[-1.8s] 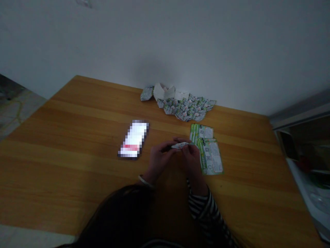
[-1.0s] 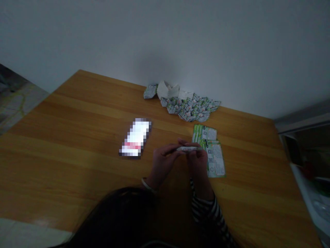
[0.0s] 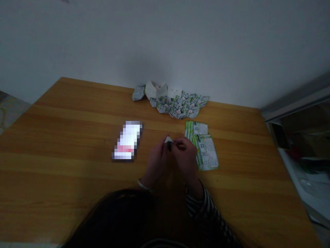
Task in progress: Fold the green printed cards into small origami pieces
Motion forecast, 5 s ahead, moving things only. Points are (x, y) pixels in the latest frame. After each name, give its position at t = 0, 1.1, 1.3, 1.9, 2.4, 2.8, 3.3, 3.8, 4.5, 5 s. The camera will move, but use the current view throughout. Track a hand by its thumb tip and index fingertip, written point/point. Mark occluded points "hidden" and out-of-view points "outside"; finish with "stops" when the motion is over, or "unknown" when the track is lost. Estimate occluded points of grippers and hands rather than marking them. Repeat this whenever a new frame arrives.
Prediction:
small folded paper origami piece: (169, 141) (167, 141) (167, 140) (179, 141) (187, 149) (183, 149) (183, 151) (177, 150) (173, 152) (161, 134)
left hand: (168, 143)/(169, 136) (168, 143)/(170, 138) (168, 144)/(171, 142) (173, 145)/(177, 137) (180, 149)/(182, 143) (174, 149)/(176, 150) (176, 152)/(178, 149) (169, 151)/(171, 151) (170, 151)/(175, 152) (157, 142)/(155, 129)
right hand: (172, 142)/(171, 142) (168, 143)/(165, 144) (169, 143)/(166, 145) (173, 143)/(172, 143) (178, 147)/(178, 150) (174, 159)/(176, 144) (182, 150)/(179, 148) (179, 149)/(177, 153) (179, 149)/(174, 152) (193, 145)/(200, 135)

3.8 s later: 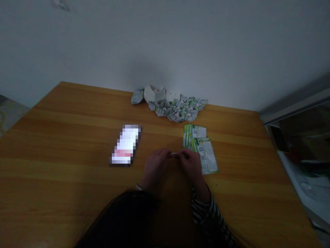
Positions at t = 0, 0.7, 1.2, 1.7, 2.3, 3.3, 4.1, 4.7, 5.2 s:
small folded paper origami piece: (175, 154) (171, 156) (160, 138) stops
green printed card: (206, 156) (206, 156) (208, 155) (206, 157) (209, 160) (177, 158) (177, 148) stops
left hand: (167, 155)/(169, 155) (168, 156)/(173, 156) (155, 146)/(153, 133) (158, 150)/(161, 136) (165, 154)/(169, 144) (174, 156)/(176, 151) (167, 151)/(172, 144) (168, 149)/(173, 146) (168, 148)/(173, 147)
right hand: (177, 153)/(175, 157) (178, 153)/(173, 156) (192, 149)/(199, 139) (191, 150)/(196, 142) (205, 154)/(204, 144) (191, 154)/(195, 138) (185, 151)/(187, 161) (184, 152)/(185, 162) (184, 152)/(184, 161)

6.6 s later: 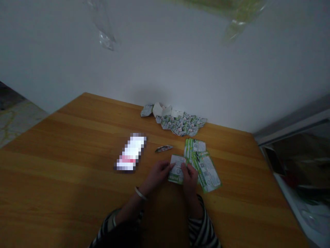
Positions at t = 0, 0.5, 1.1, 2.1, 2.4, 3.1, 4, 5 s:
green printed card: (177, 169) (174, 164) (177, 158) (177, 159) (177, 159) (174, 173) (177, 167) (168, 170)
left hand: (175, 165)/(177, 170) (172, 160)/(174, 162) (171, 166)/(174, 160) (173, 160)/(169, 155) (171, 160)/(171, 157) (173, 167)/(174, 167) (175, 163)/(174, 169) (168, 163)/(165, 171)
right hand: (183, 164)/(181, 171) (183, 162)/(178, 161) (184, 166)/(180, 163) (181, 161)/(183, 168) (180, 161)/(183, 167) (177, 168)/(175, 173) (183, 163)/(180, 169) (178, 165)/(172, 162)

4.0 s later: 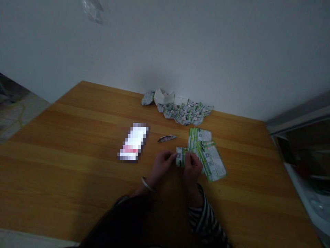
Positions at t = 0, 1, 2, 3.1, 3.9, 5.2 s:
green printed card: (181, 157) (171, 160) (168, 165) (173, 158) stops
left hand: (179, 153)/(177, 159) (171, 153)/(168, 161) (172, 154)/(172, 156) (174, 153)/(174, 156) (174, 151)/(172, 153) (170, 151)/(171, 154)
right hand: (187, 153)/(183, 159) (181, 155)/(176, 152) (173, 168)/(170, 162) (178, 156)/(179, 153) (179, 154)/(180, 162) (174, 155)/(174, 162)

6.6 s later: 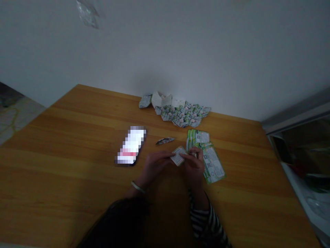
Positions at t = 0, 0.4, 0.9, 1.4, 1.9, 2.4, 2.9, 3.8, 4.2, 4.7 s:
left hand: (172, 161)/(175, 156) (170, 158)/(174, 156) (177, 160)/(175, 161) (175, 155)/(173, 156) (173, 154)/(173, 153) (170, 154)/(169, 158) (173, 154)/(172, 159) (175, 156)/(174, 153) (178, 159)/(178, 156) (176, 160)/(177, 160)
right hand: (184, 157)/(182, 154) (181, 162)/(177, 156) (180, 158)/(183, 162) (179, 154)/(184, 162) (178, 155)/(183, 162) (174, 157)/(178, 165) (175, 157)/(180, 157) (182, 154)/(181, 147) (181, 155)/(180, 155) (179, 159)/(177, 160)

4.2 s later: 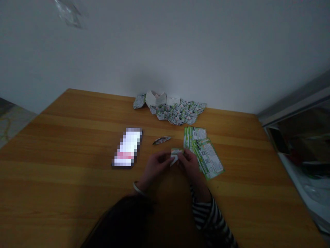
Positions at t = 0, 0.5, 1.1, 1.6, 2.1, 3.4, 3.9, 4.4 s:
green printed card: (176, 155) (175, 161) (175, 162) (171, 152) (177, 154) (178, 156) (175, 165) (173, 161)
left hand: (175, 158)/(175, 155) (173, 159)/(174, 159) (171, 163)/(173, 159) (171, 156)/(172, 149) (172, 158)/(176, 157) (172, 161)/(177, 154) (171, 159)/(175, 159) (168, 155)/(170, 155)
right hand: (178, 153)/(177, 154) (176, 157)/(174, 158) (177, 162)/(178, 160) (177, 155)/(174, 150) (178, 158)/(176, 149) (178, 161)/(176, 150) (178, 162)/(174, 158) (175, 159)/(173, 157)

